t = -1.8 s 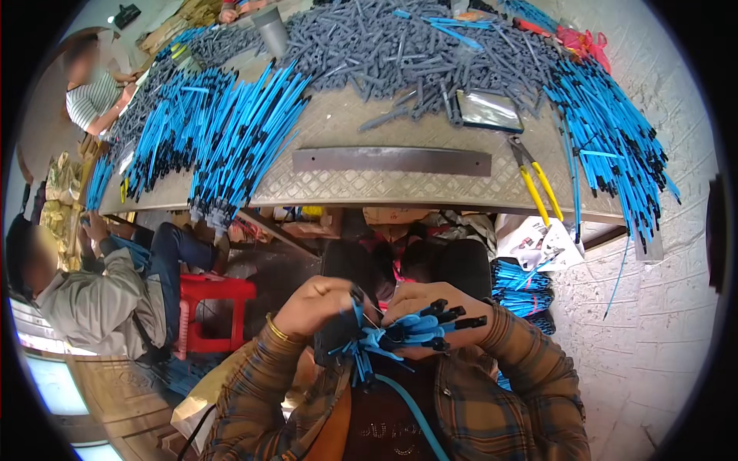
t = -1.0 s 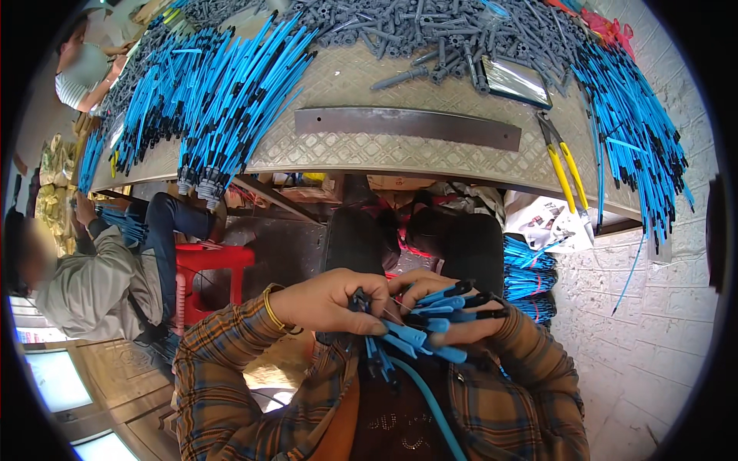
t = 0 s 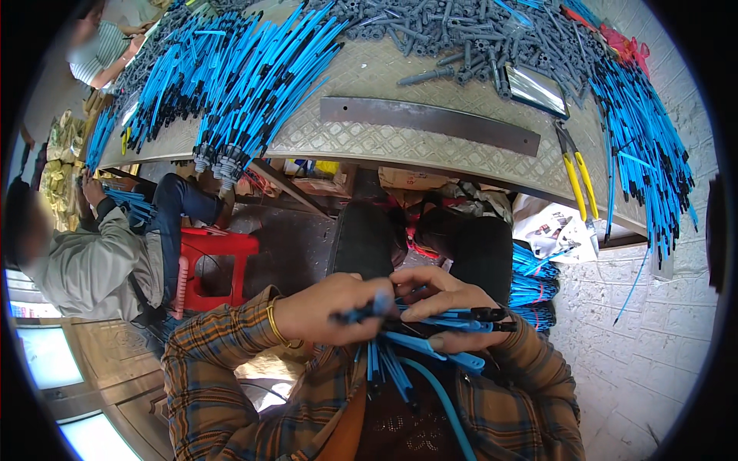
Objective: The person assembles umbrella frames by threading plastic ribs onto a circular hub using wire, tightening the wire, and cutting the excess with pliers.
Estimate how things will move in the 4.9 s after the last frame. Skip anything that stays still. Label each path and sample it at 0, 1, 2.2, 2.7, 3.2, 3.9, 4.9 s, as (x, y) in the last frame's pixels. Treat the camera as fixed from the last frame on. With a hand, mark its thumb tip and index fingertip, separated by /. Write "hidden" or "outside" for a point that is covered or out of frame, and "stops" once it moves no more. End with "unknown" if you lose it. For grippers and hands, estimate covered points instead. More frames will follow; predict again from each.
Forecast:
left hand: (383, 328)/(389, 315) (381, 325)/(397, 311) (386, 324)/(405, 304) (391, 322)/(407, 306) (391, 319)/(405, 304) (402, 324)/(412, 310) (387, 321)/(397, 308)
right hand: (429, 352)/(410, 328) (419, 351)/(406, 335) (424, 341)/(410, 315) (423, 343)/(413, 317) (420, 340)/(411, 318) (421, 339)/(415, 320) (413, 343)/(412, 329)

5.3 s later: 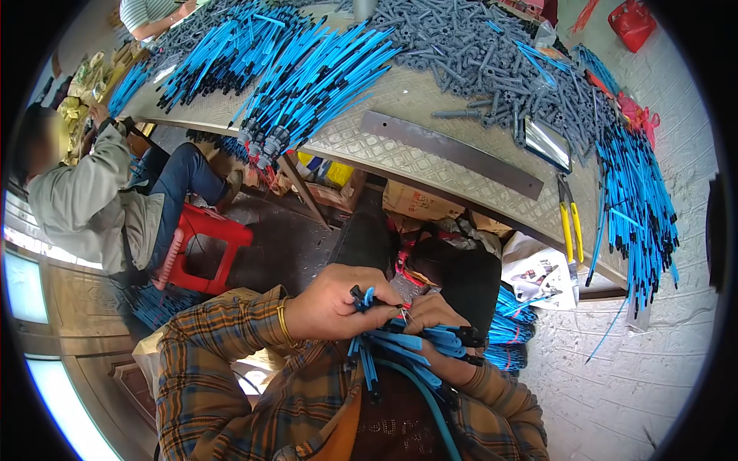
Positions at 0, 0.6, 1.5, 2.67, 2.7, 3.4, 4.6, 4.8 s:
bundle of blue umbrella ribs on wire: (404, 338) (403, 339) (398, 333) (402, 335) (402, 335) (398, 335) (393, 334) (386, 332)
left hand: (388, 315)/(398, 305) (390, 314)/(397, 307) (392, 311)/(395, 309) (394, 312)/(401, 305) (394, 313)/(401, 305) (388, 314)/(394, 307) (372, 341)/(383, 332) (366, 338)/(377, 329)

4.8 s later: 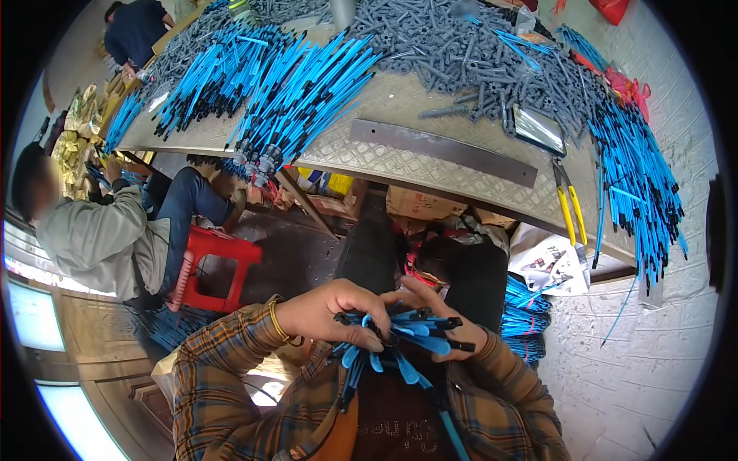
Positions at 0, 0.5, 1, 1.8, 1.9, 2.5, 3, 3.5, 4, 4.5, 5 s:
bundle of blue umbrella ribs on wire: (394, 338) (391, 321) (387, 328) (396, 332) (398, 336) (403, 326) (404, 333) (420, 334) (406, 332) (394, 337) (431, 330)
gray plastic hub tube: (444, 112) (444, 112) (444, 112) (444, 112) (444, 112) (444, 112) (444, 112) (454, 112) (404, 299) (399, 320) (424, 320)
left hand: (375, 345)/(385, 336) (382, 325)/(388, 322) (374, 332)/(382, 324) (384, 339)/(396, 328) (386, 342)/(398, 330) (393, 329)/(402, 320) (391, 303)/(419, 286) (451, 120)/(447, 110) (393, 305)/(406, 294) (387, 321)/(399, 312) (409, 331)/(424, 319)
right hand: (432, 358)/(401, 282) (406, 352)/(399, 298) (396, 324)/(387, 313) (403, 338)/(401, 326) (402, 344)/(402, 329) (396, 341)/(398, 329) (407, 339)/(400, 331) (419, 337)/(415, 335) (412, 342)/(413, 333) (392, 342)/(396, 331) (411, 324)/(398, 299)

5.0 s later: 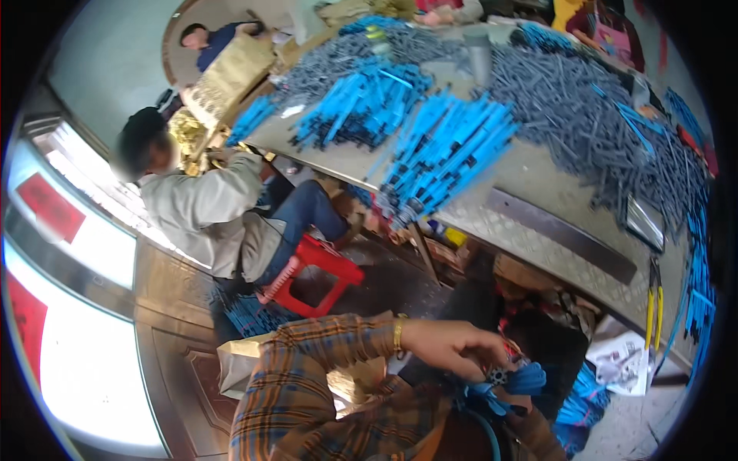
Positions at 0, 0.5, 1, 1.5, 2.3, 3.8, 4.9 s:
bundle of blue umbrella ribs on wire: (498, 386) (466, 391) (470, 398) (463, 409) (498, 298) (490, 326) (482, 316)
gray plastic hub tube: (497, 376) (477, 376) (475, 386) (463, 407) (496, 301) (484, 329) (478, 317)
left hand: (480, 383)/(496, 375) (467, 388)/(486, 369) (464, 399)/(478, 379) (448, 410)/(470, 377) (496, 338)/(496, 299) (493, 337)/(495, 320) (494, 334)/(494, 321)
right hand: (483, 377)/(479, 351) (461, 389)/(467, 372) (474, 389)/(472, 379) (463, 415)/(455, 388) (486, 310)/(493, 297) (497, 339)/(501, 329) (620, 289)/(625, 293)

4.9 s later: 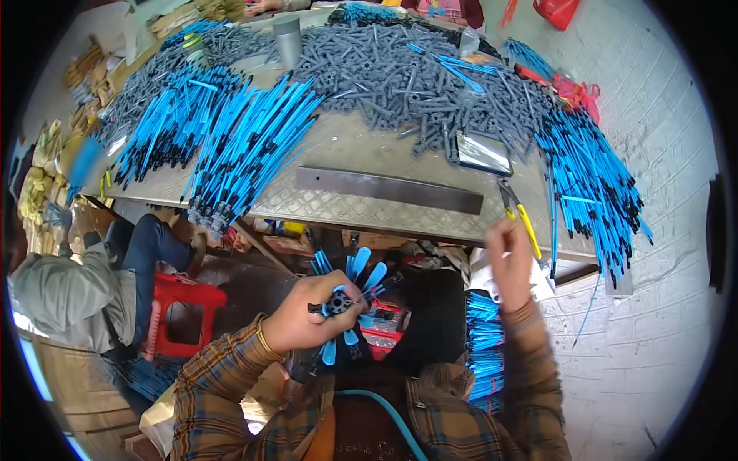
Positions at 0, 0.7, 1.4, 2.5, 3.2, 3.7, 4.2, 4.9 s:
bundle of blue umbrella ribs on wire: (343, 300) (362, 312) (365, 320) (362, 326) (355, 332) (356, 318) stops
gray plastic hub tube: (339, 302) (360, 311) (361, 321) (360, 326) (355, 328) (354, 315) stops
yellow-handled pliers: (518, 217) (426, 323) (419, 331) (415, 360) (411, 358) (409, 351) (414, 345) (404, 341)
left hand: (363, 312)/(357, 300) (376, 323)/(389, 302) (370, 333)/(388, 309) (375, 352)/(373, 320) (372, 354)/(379, 321) (368, 347)/(380, 313) (369, 344)/(376, 314) (368, 351)/(380, 313)
right hand: (488, 230)/(494, 232) (446, 349)/(436, 334) (437, 357)/(419, 333) (427, 365)/(416, 383) (434, 370)/(405, 372) (426, 375)/(397, 371) (426, 366)/(409, 329) (411, 354)/(409, 325)

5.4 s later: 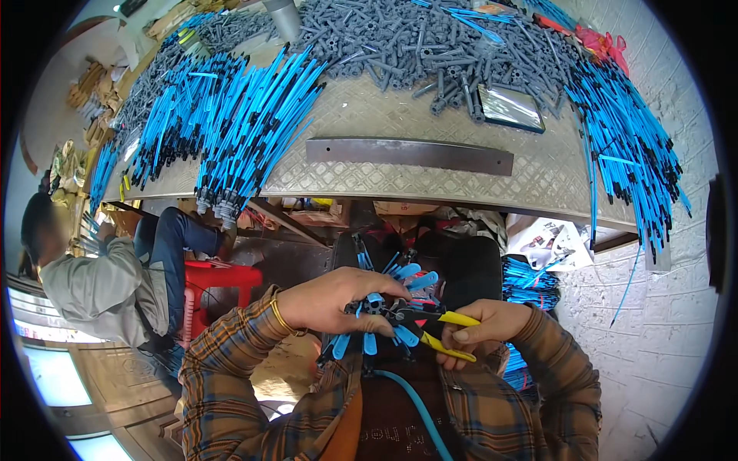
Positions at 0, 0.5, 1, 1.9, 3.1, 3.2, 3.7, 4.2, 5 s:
bundle of blue umbrella ribs on wire: (378, 308) (372, 308) (382, 297) (404, 295) (270, 110) (270, 110) hidden hidden hidden
yellow-handled pliers: (436, 325) (423, 334) (442, 310) (557, 233) (572, 187) stops
few loose blue ribs with black joints: (594, 196) (594, 196) (594, 196) (594, 196) (595, 175) (595, 176) (581, 182) (573, 224) (460, 251)
left hand: (388, 338)/(407, 296) (382, 338)/(404, 299) (396, 323)/(402, 288) (413, 306)/(441, 242) (244, 131)/(246, 104) (271, 135)/(277, 109) (525, 126)/(526, 123) (470, 127)/(487, 157) (427, 252)/(455, 260)
right hand: (455, 334)/(445, 345) (438, 347)/(429, 357) (449, 335)/(458, 318) (424, 311)/(406, 263) (591, 221)/(599, 214) (588, 226)/(597, 217) (568, 269)/(576, 245) (557, 298)/(546, 280) (607, 173)/(612, 177)

